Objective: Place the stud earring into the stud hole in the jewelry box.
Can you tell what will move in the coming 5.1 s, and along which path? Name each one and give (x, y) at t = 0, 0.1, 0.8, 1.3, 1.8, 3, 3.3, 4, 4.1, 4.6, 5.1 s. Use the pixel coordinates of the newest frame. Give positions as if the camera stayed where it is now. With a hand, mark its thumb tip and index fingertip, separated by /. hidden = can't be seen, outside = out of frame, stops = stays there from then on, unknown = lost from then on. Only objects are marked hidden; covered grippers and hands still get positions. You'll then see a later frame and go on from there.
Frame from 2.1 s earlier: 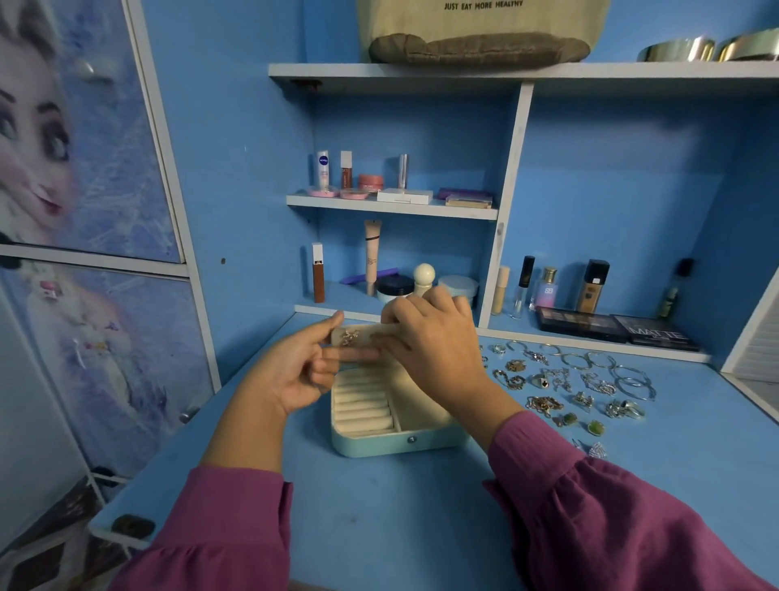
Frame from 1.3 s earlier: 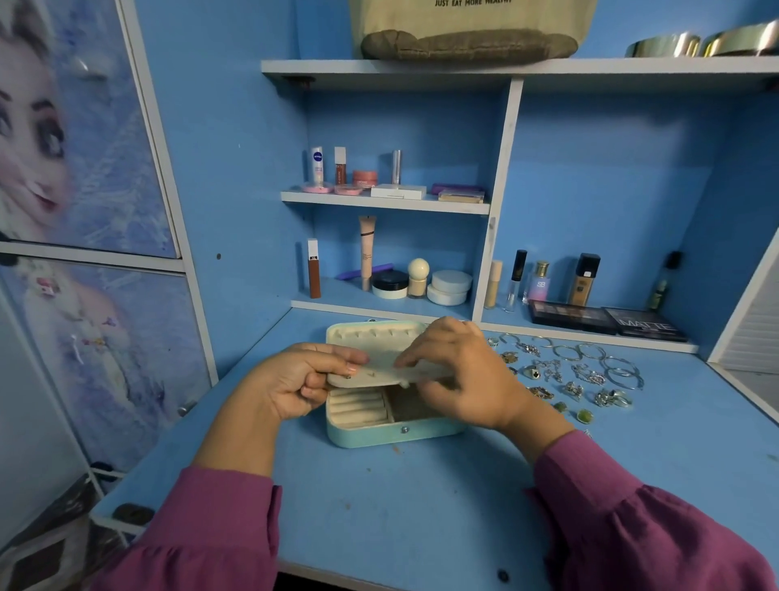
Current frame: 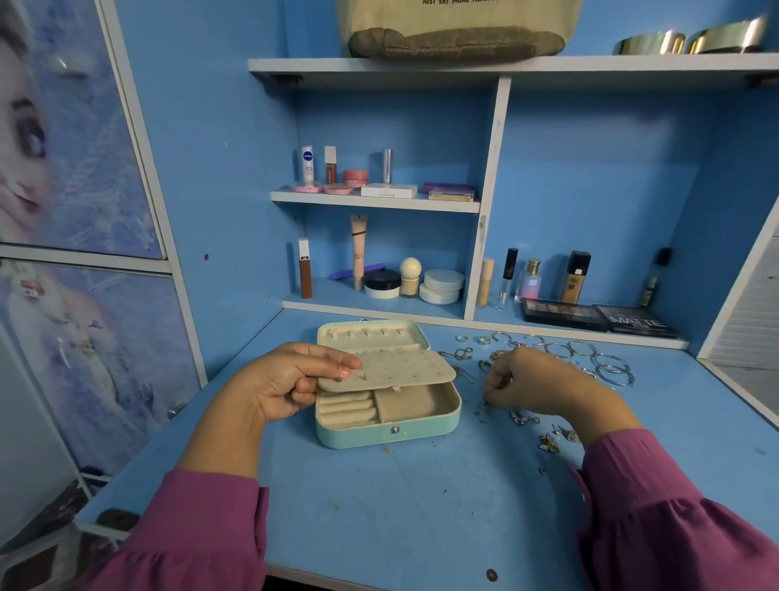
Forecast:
cream perforated jewelry box flap: (387, 369) (387, 369) (367, 375) (367, 379) (367, 379) (377, 354) (387, 344) (374, 317) stops
metal flower-shaped earring: (519, 418) (519, 418) (519, 418) (519, 418) (519, 418) (519, 418) (519, 418) (517, 417) (512, 414) (500, 406) (500, 406)
left hand: (344, 380)/(358, 370) (345, 379)/(359, 370) (345, 381)/(359, 372) (345, 381)/(356, 370) (344, 381)/(357, 370) (346, 345)/(362, 353) (322, 309)/(354, 335) (321, 312)/(338, 324) (329, 323)/(338, 331) (330, 331)/(340, 329) (330, 332)/(338, 331)
right hand: (490, 395)/(488, 398) (491, 392)/(491, 397) (371, 350)/(372, 355) (360, 349)/(364, 357) (352, 352)/(361, 359) (418, 335)/(405, 336) (469, 354)/(459, 348) (519, 413)/(512, 406) (514, 411)/(509, 407) (529, 415)/(528, 410) (499, 379)/(502, 385)

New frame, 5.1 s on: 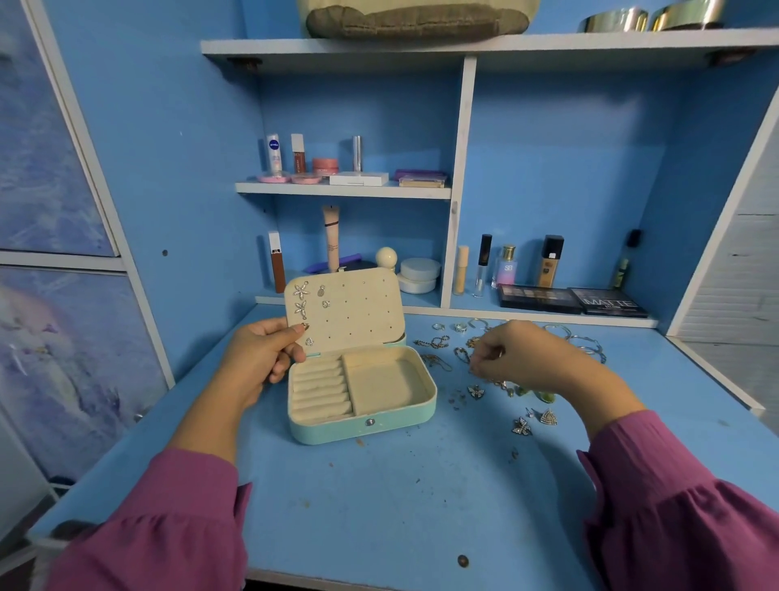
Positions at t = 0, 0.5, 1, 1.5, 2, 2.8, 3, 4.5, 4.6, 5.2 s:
cream perforated jewelry box flap: (346, 310) (346, 309) (345, 296) (346, 296) (349, 308) (359, 350) (360, 361) (343, 361) (340, 363) (338, 366)
small heart-shaped stud earring: (471, 362) (370, 342) (326, 324) (330, 324) (328, 325) hidden hidden hidden hidden hidden
left hand: (302, 326)/(310, 325) (302, 324)/(306, 330) (302, 323)/(307, 326) (308, 333)/(303, 333) (286, 347)/(301, 336) (315, 352)/(313, 342) (301, 364)/(309, 344) stops
right hand: (473, 366)/(476, 372) (376, 336)/(372, 340) (335, 314)/(336, 322) (335, 316)/(337, 319) (368, 321)/(366, 320) (454, 382)/(451, 383) (455, 378)/(449, 382) (358, 335)/(373, 345) (348, 336)/(353, 350) (337, 336)/(344, 357)

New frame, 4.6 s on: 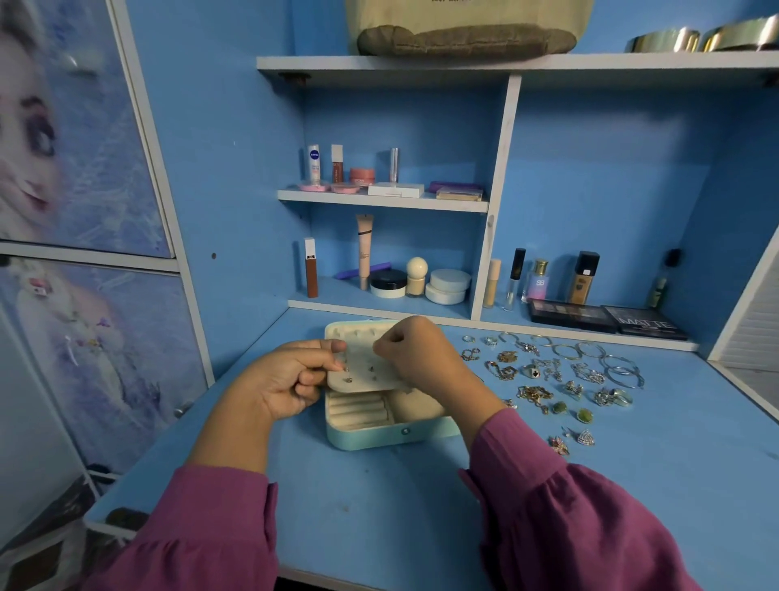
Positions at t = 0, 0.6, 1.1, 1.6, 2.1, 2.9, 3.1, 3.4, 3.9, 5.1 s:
cream perforated jewelry box flap: (375, 370) (373, 373) (373, 374) (374, 373) (370, 377) (370, 383) (371, 375) (392, 354) (385, 318) (383, 316)
left hand: (339, 371)/(345, 350) (339, 371)/(345, 350) (339, 372)/(345, 351) (340, 371)/(345, 352) (339, 372)/(345, 352) (339, 378)/(347, 355) (344, 366)/(351, 355) (338, 325)/(349, 344) (328, 311)/(350, 328) (339, 336)/(344, 333)
right hand: (383, 344)/(389, 358) (373, 344)/(378, 365) (375, 348)/(383, 368) (378, 349)/(374, 359) (378, 349)/(372, 357) (382, 354)/(369, 360) (383, 348)/(371, 354) (427, 340)/(420, 344) (525, 369)/(526, 374) (512, 362)/(508, 365)

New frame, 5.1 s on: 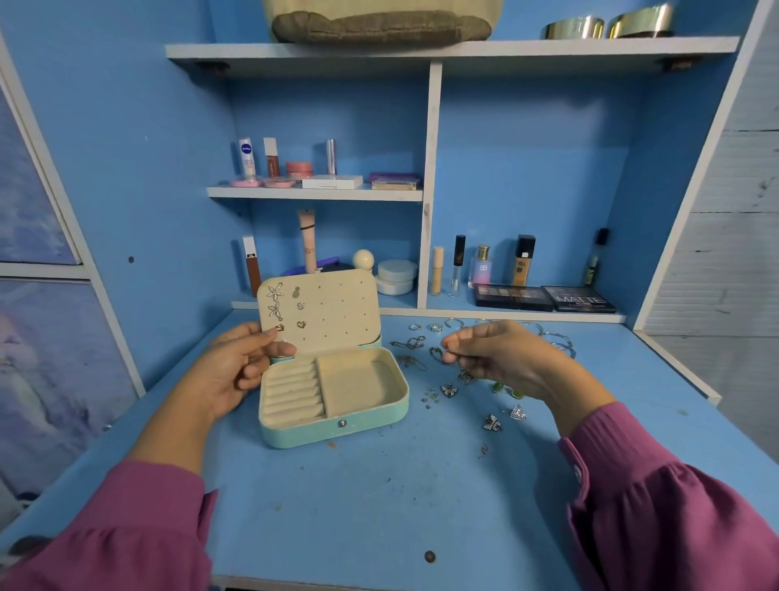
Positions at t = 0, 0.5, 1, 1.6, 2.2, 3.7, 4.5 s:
cream perforated jewelry box flap: (321, 311) (320, 312) (319, 311) (320, 308) (319, 309) (319, 310) (330, 336)
tiny silver stud earring: (444, 350) (420, 347) (332, 343) (308, 341) (304, 342) (308, 340) hidden
left hand: (276, 334)/(281, 331) (277, 336)/(282, 333) (279, 329)/(277, 330) (279, 327)/(285, 322) (278, 339)/(278, 330) (270, 347)/(281, 334) (276, 347)/(299, 346)
right hand: (447, 346)/(443, 349) (421, 337)/(421, 351) (337, 340)/(332, 342) (312, 334)/(307, 335) (309, 334)/(309, 338) (346, 318)/(342, 323) (425, 371)/(426, 371)

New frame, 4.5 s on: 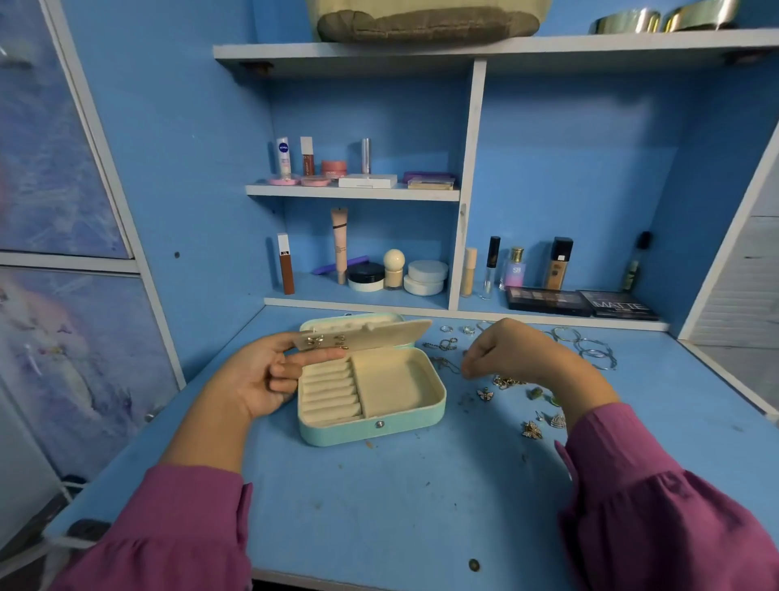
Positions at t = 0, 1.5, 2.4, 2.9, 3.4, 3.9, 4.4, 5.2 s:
cream perforated jewelry box flap: (365, 335) (367, 354) stops
left hand: (313, 345)/(334, 344) (314, 351)/(317, 340) stops
right hand: (461, 374)/(462, 374) (461, 409)/(460, 401) (460, 379)/(457, 385) (468, 372)/(469, 380) (461, 389)/(455, 387) (462, 390)/(460, 389) (467, 384)/(464, 388) (461, 365)/(473, 374)

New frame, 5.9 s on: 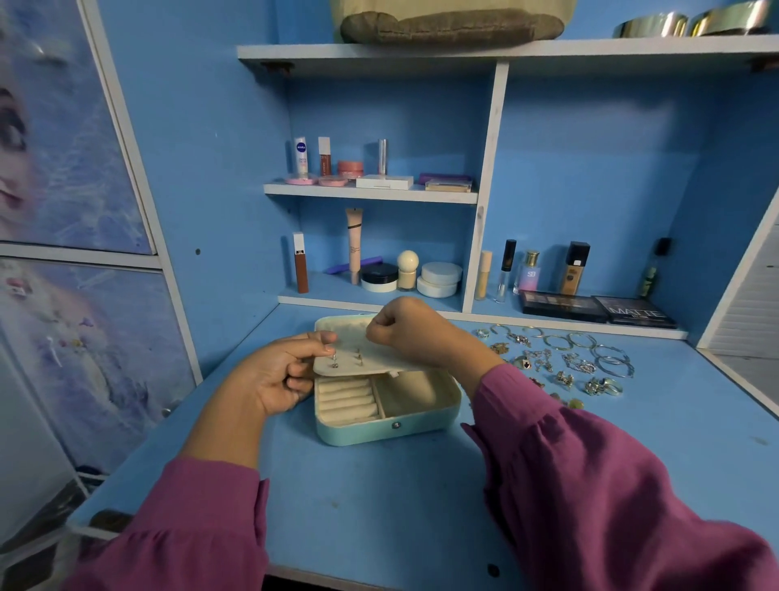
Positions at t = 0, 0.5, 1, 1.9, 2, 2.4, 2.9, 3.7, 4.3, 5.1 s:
right hand: (373, 332)/(387, 347) (355, 336)/(365, 350) (354, 337)/(359, 347) (355, 334)/(353, 345) (356, 335)/(354, 345) (358, 337)/(358, 338) (357, 328)/(356, 340) (361, 326)/(353, 337) (356, 339)/(357, 344) (356, 338)/(354, 343)

